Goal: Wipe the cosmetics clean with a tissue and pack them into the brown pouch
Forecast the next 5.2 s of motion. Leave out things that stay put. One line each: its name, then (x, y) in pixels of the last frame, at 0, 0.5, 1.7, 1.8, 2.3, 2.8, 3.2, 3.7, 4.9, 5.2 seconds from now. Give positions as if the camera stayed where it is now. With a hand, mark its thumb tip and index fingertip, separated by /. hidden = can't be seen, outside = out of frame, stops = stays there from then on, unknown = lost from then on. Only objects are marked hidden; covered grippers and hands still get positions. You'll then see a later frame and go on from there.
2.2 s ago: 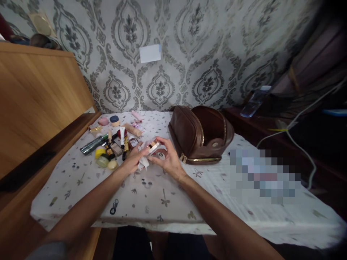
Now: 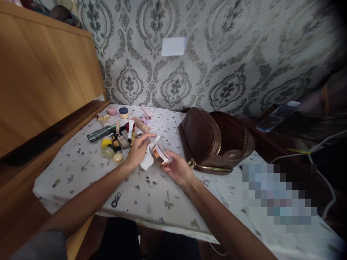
white tissue: (148, 157) hidden (163, 146) (163, 146) (158, 141) (165, 143) (158, 141) (161, 140) hidden hidden
round pink compact: (160, 154) (163, 150) (169, 159) (169, 158) (164, 150) (169, 151) (163, 154) (165, 152) (166, 150) (166, 147)
right hand: (163, 150)/(162, 152) (166, 148)/(164, 145) (173, 141)/(163, 149) (174, 141)/(163, 148) (168, 146)/(167, 145) (169, 147)/(169, 145) (166, 149)/(165, 146) (167, 146)/(163, 147) (173, 142)/(164, 146) (174, 143)/(167, 142)

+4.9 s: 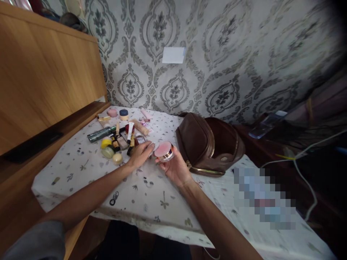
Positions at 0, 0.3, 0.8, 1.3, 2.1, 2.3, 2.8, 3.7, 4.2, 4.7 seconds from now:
white tissue: hidden hidden (158, 144) (157, 148) (153, 144) (155, 141) (153, 143) (155, 150) (163, 156) (163, 157)
round pink compact: (164, 151) (164, 148) (158, 156) (167, 148) (165, 147) (163, 150) (164, 150) (249, 108) (219, 112) hidden
left hand: (154, 143)/(151, 152) (154, 143)/(151, 151) (156, 145)/(159, 145) (158, 149)/(159, 148) (155, 146)/(156, 139) (153, 147)/(159, 140) (155, 146)/(159, 136) (157, 152)/(157, 146) (164, 158)/(163, 153) (163, 159)/(164, 154)
right hand: (171, 144)/(162, 147) (171, 144)/(165, 143) (162, 151)/(159, 148) (169, 147)/(170, 145) (172, 148)/(168, 144) (166, 152)/(163, 147) (166, 153)/(163, 148) (241, 113)/(249, 100) (216, 121)/(216, 106) (210, 128)/(199, 120)

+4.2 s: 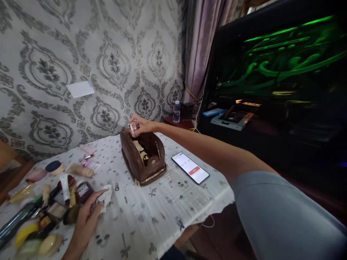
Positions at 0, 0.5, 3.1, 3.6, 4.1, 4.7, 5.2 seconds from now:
right hand: (134, 137)/(129, 124) (141, 139)/(130, 136) (135, 145)/(132, 146) unknown

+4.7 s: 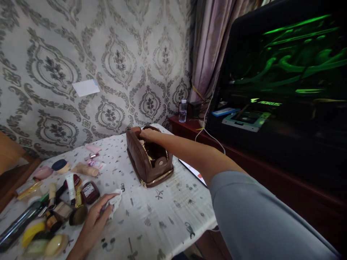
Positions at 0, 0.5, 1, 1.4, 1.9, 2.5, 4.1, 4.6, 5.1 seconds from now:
white tissue: (115, 201) (115, 200) (126, 200) (144, 191) (93, 201) outside hidden (41, 182) (104, 190)
square gold compact: (29, 190) (29, 190) (29, 190) (29, 190) (29, 190) hidden hidden (60, 177) (111, 179)
beige makeup sponge: (57, 245) (57, 245) (57, 245) (57, 245) (57, 245) (57, 245) (97, 176) (91, 179) (91, 179)
left hand: (112, 202)/(117, 195) (113, 204)/(118, 195) (115, 195)/(125, 195) (143, 201)/(146, 196) unknown
right hand: (145, 140)/(143, 139) (137, 134)/(136, 134) outside unknown

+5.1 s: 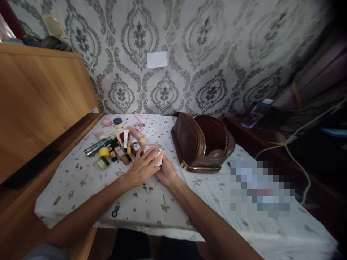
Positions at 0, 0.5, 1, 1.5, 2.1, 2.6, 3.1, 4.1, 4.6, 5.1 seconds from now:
white tissue: (155, 152) (142, 149) (145, 154) (141, 151) (146, 156) (145, 157) (138, 155) (140, 157) (154, 155) (141, 164)
square gold compact: (156, 148) (149, 155) (150, 157) (150, 155) (157, 149) (151, 157) (148, 154) (148, 157) (150, 147) (153, 150)
left hand: (157, 165)/(163, 153) (143, 145)/(145, 146) (144, 149)/(144, 155) (140, 145)/(140, 151) (147, 151)/(148, 150) (141, 149)/(144, 151) (138, 145)/(142, 146) (138, 147)/(140, 151) (154, 162)/(162, 155) (142, 152)/(146, 141)
right hand: (157, 149)/(149, 149) (155, 149)/(149, 149) (143, 161)/(146, 161) (149, 156)/(147, 151) (158, 148)/(156, 144) (146, 161)/(150, 155) (151, 154)/(150, 154) (151, 153)/(149, 154) (157, 147)/(151, 148) (156, 148)/(152, 148)

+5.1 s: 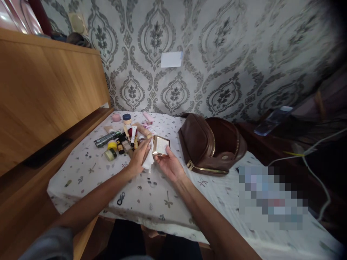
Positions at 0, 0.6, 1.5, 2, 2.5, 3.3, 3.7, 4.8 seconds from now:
white tissue: (149, 158) (153, 155) (145, 146) (147, 158) (157, 158) (147, 153) (146, 152) (154, 154)
square gold compact: (161, 146) (161, 145) (153, 151) (155, 160) (164, 156) (156, 153) (158, 150) (167, 148)
left hand: (150, 146)/(154, 137) (147, 143)/(151, 138) (142, 140)/(146, 135) (149, 143)/(150, 150) (159, 158)/(162, 143) (148, 144)/(151, 146) (149, 143)/(148, 150) (162, 143)/(160, 145)
right hand: (164, 144)/(160, 144) (159, 149)/(163, 148) (155, 151)/(156, 148) (153, 161)/(150, 154) (160, 148)/(152, 152) (159, 150)/(152, 153) (163, 146)/(157, 148) (164, 161)/(178, 134)

